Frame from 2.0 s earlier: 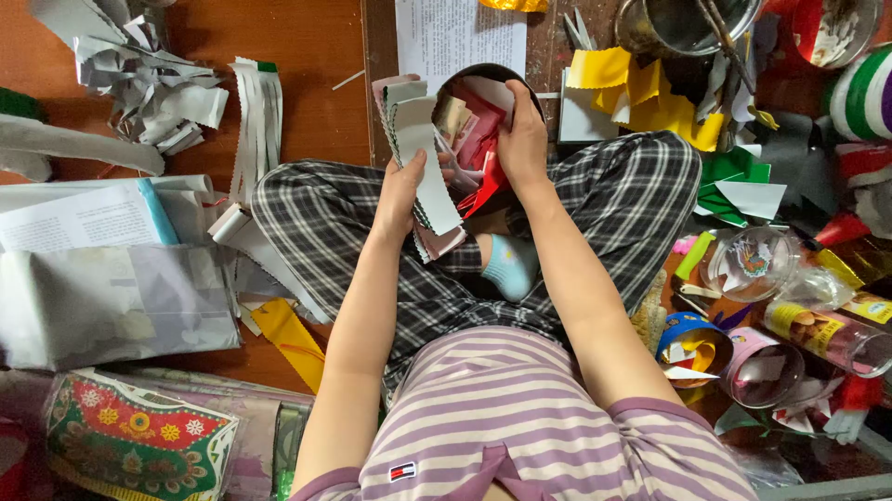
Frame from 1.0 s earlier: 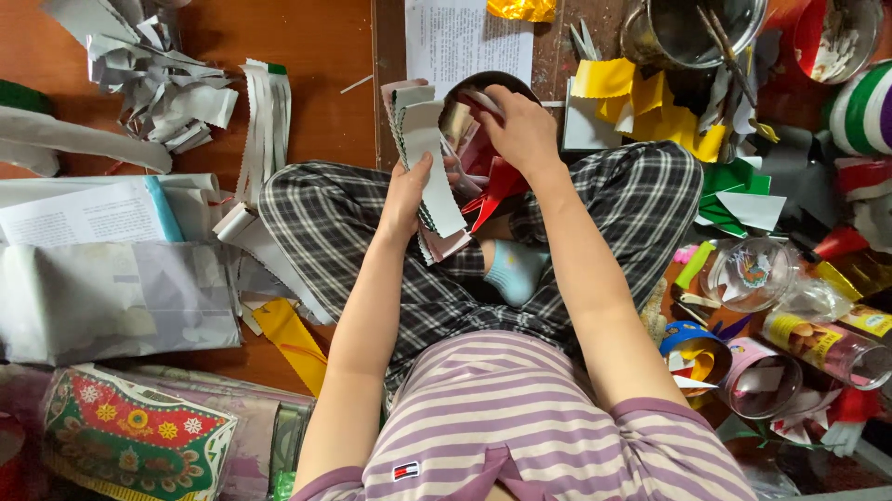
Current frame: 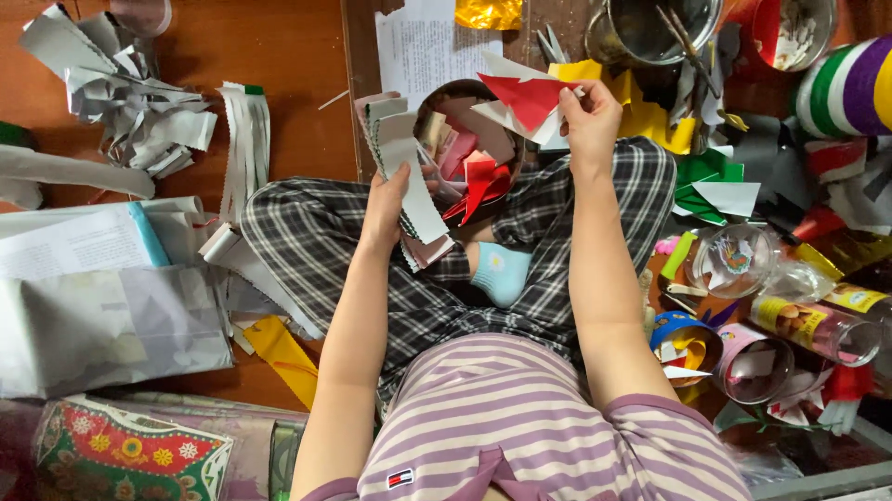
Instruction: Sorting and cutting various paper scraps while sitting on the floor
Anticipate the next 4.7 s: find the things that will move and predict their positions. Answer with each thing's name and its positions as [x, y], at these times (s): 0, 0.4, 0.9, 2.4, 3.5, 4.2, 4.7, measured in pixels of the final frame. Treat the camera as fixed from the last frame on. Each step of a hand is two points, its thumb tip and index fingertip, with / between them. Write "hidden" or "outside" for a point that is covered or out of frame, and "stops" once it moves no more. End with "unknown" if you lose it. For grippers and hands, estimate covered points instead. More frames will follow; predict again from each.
stack of white zigzag-edged paper strips: [407, 177] [400, 173] [396, 171] [355, 178] [413, 189] [388, 173] [391, 173]
bunch of white paper triangles: [527, 111] [476, 132] [428, 147] [364, 138] [445, 167] [722, 181] [705, 187]
red paper triangle: [527, 99] [485, 132] [437, 145] [447, 170] [509, 168] stops
left hand: [406, 162]/[420, 160] [416, 161]/[425, 162] [428, 164]/[409, 150] [375, 151]/[349, 156] [446, 184]/[430, 176] [395, 162]/[398, 152] [402, 162]/[415, 164]
right hand: [565, 88]/[566, 91] [517, 120]/[518, 110] [474, 146]/[470, 149] [473, 171]/[471, 175] [457, 180]/[455, 152] [731, 184]/[792, 173] [493, 129]/[495, 124]

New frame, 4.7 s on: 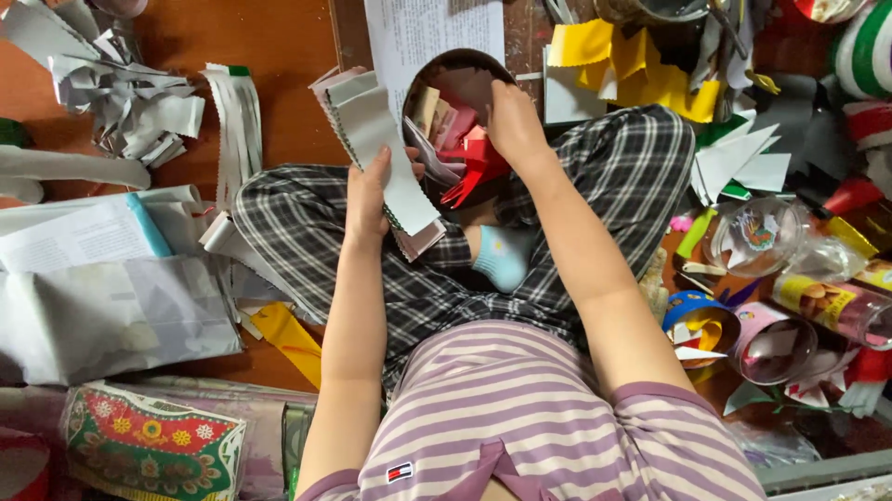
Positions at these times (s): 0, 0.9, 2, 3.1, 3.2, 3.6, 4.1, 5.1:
red paper triangle: [481, 150] [481, 150] [481, 150] [456, 149] [459, 144] [455, 114] [445, 95] [449, 90]
bunch of red paper cutouts: [467, 181] [467, 181] [467, 181] [458, 181] [462, 167] [479, 164] stops
left hand: [389, 148]/[405, 149] [405, 137]/[398, 142] [395, 140]/[405, 137] [370, 141]/[375, 141] [370, 144]/[374, 144] [369, 156]/[381, 146] [371, 156]/[389, 154] [367, 154]/[379, 144]
right hand: [492, 105]/[494, 99] [470, 138]/[468, 130] [497, 93]/[495, 91] [477, 169]/[470, 156] [478, 147]/[474, 141] [491, 111]/[486, 105] [491, 109]/[482, 88] [486, 92]/[471, 87]

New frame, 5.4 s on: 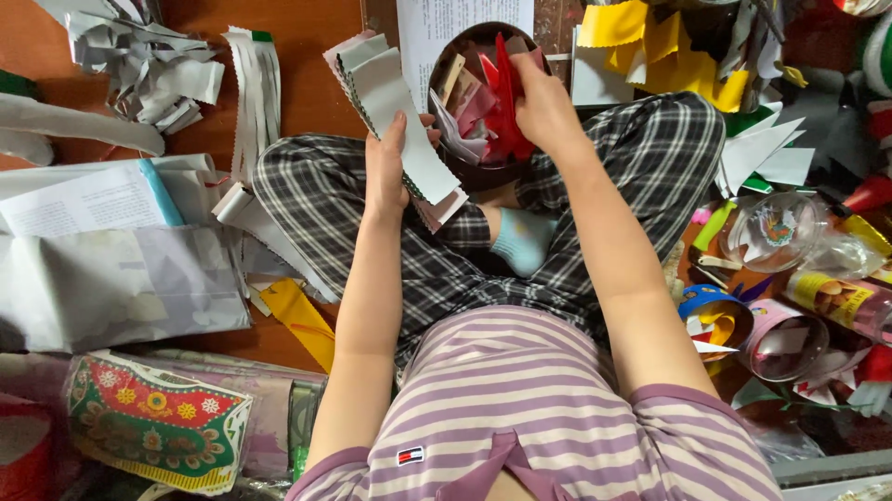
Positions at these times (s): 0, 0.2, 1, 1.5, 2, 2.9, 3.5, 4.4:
stack of white zigzag-edged paper strips: [397, 129] [397, 131] [400, 131] [400, 131] [412, 141] [429, 189] [405, 218] [405, 226]
red paper triangle: [500, 84] [498, 75] [504, 58] [504, 58] hidden hidden hidden hidden
folded white paper piece: [457, 134] [457, 134] [478, 104] [508, 99] [483, 106] [492, 112] stops
left hand: [402, 113]/[414, 108] [405, 112]/[420, 111] [404, 114]/[411, 116] [404, 112]/[407, 114] [422, 123]/[419, 120] [448, 162]/[417, 155] [385, 188]/[373, 168] [242, 224]/[237, 214]
right hand: [528, 95]/[510, 56] [519, 86]/[501, 54] [500, 108]/[496, 90] [528, 107]/[547, 71] [507, 98]/[503, 89] [429, 176]/[416, 170] [418, 217]/[405, 205] [400, 227]/[397, 215]

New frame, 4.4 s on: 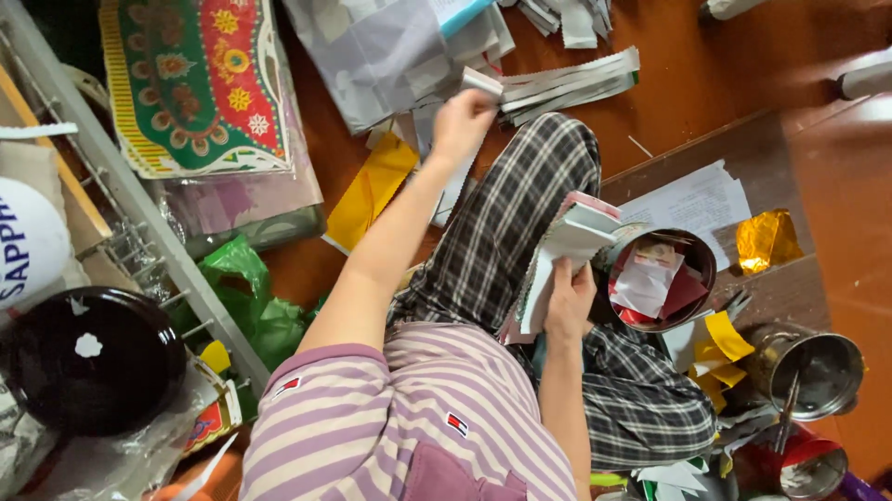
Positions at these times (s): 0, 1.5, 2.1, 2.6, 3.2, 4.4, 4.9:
stack of white zigzag-edged paper strips: [560, 262] [631, 149] stops
stack of white and yellow paper strips: [467, 118] [443, 135] [551, 176] [519, 218] [528, 274] [499, 271] [497, 273]
yellow paper strip: [371, 192] [371, 192] [371, 192] [371, 192] [371, 192] [378, 141] [413, 225]
left hand: [490, 111]/[494, 102] [460, 133]/[464, 118] [594, 174]/[599, 150] [539, 215]/[539, 220] [500, 311]/[501, 293] [359, 142]/[359, 147] [391, 190]/[387, 186]
right hand: [563, 259]/[563, 250] [635, 163]/[678, 152] [563, 222]/[587, 200] [509, 279]/[518, 251] [544, 253]/[560, 244] [594, 266]/[576, 279] [596, 268]/[585, 263]

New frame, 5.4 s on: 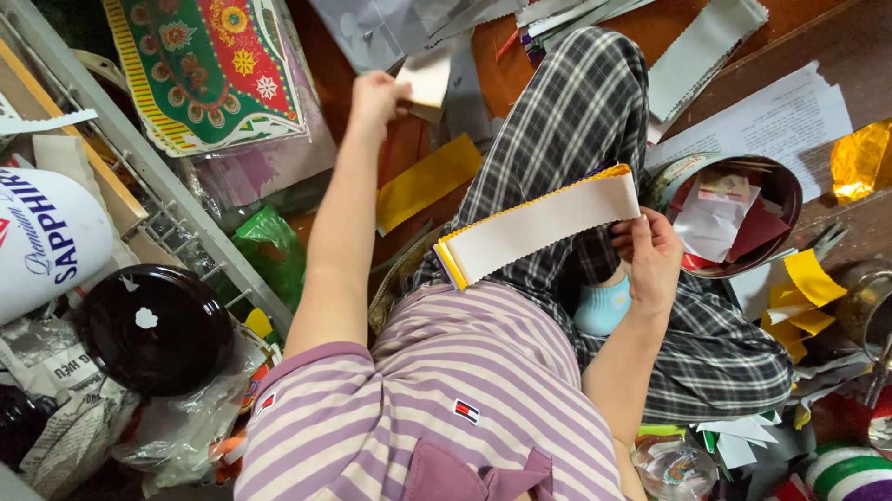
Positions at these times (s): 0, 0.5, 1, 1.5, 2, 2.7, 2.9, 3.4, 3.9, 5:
pale beige zigzag-edged paper strip: [425, 79] [428, 42] [460, 67] [442, 81] [459, 73] [431, 157] stops
pile of folded grey paper sheets: [393, 22] [393, 22] [393, 22] [393, 22] [393, 22] [398, 2] outside outside outside outside
left hand: [409, 93]/[407, 90] [345, 54]/[314, 55] [410, 114]/[391, 95] [384, 112]/[386, 103] [393, 118]/[401, 106] [390, 63]/[391, 66] [390, 56]/[387, 45] [396, 25]/[383, 12] [412, 22]/[416, 27] [683, 213]/[720, 205]
right hand: [641, 216]/[630, 211] [643, 216]/[633, 211] [644, 213]/[635, 206] [655, 215]/[644, 209] [659, 216]/[650, 209] [648, 218]/[638, 212] [638, 217]/[632, 208] [639, 216]/[632, 208] [639, 217]/[634, 207] [669, 199]/[698, 184]

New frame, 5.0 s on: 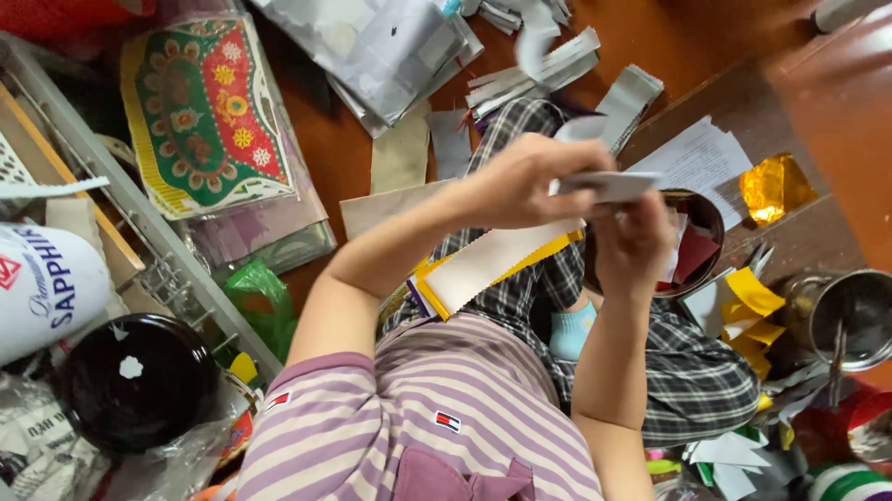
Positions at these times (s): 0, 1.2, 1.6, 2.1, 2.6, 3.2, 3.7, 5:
white and purple paper strip: [592, 170] [677, 195] [683, 190] [677, 203] [651, 206] [685, 195] [609, 106] [621, 93]
left hand: [594, 196]/[615, 183] [639, 142]/[652, 138] [632, 144]/[644, 173] [622, 168]/[629, 164] [637, 156]/[673, 162] [728, 141]/[738, 139] [603, 30]/[625, 37] outside
right hand: [594, 202]/[614, 188] [711, 227]/[714, 230] [714, 195]/[730, 195] [700, 226]/[715, 231] [711, 296]/[709, 299] [704, 154]/[716, 140] [620, 155]/[643, 123] [590, 134]/[607, 118]

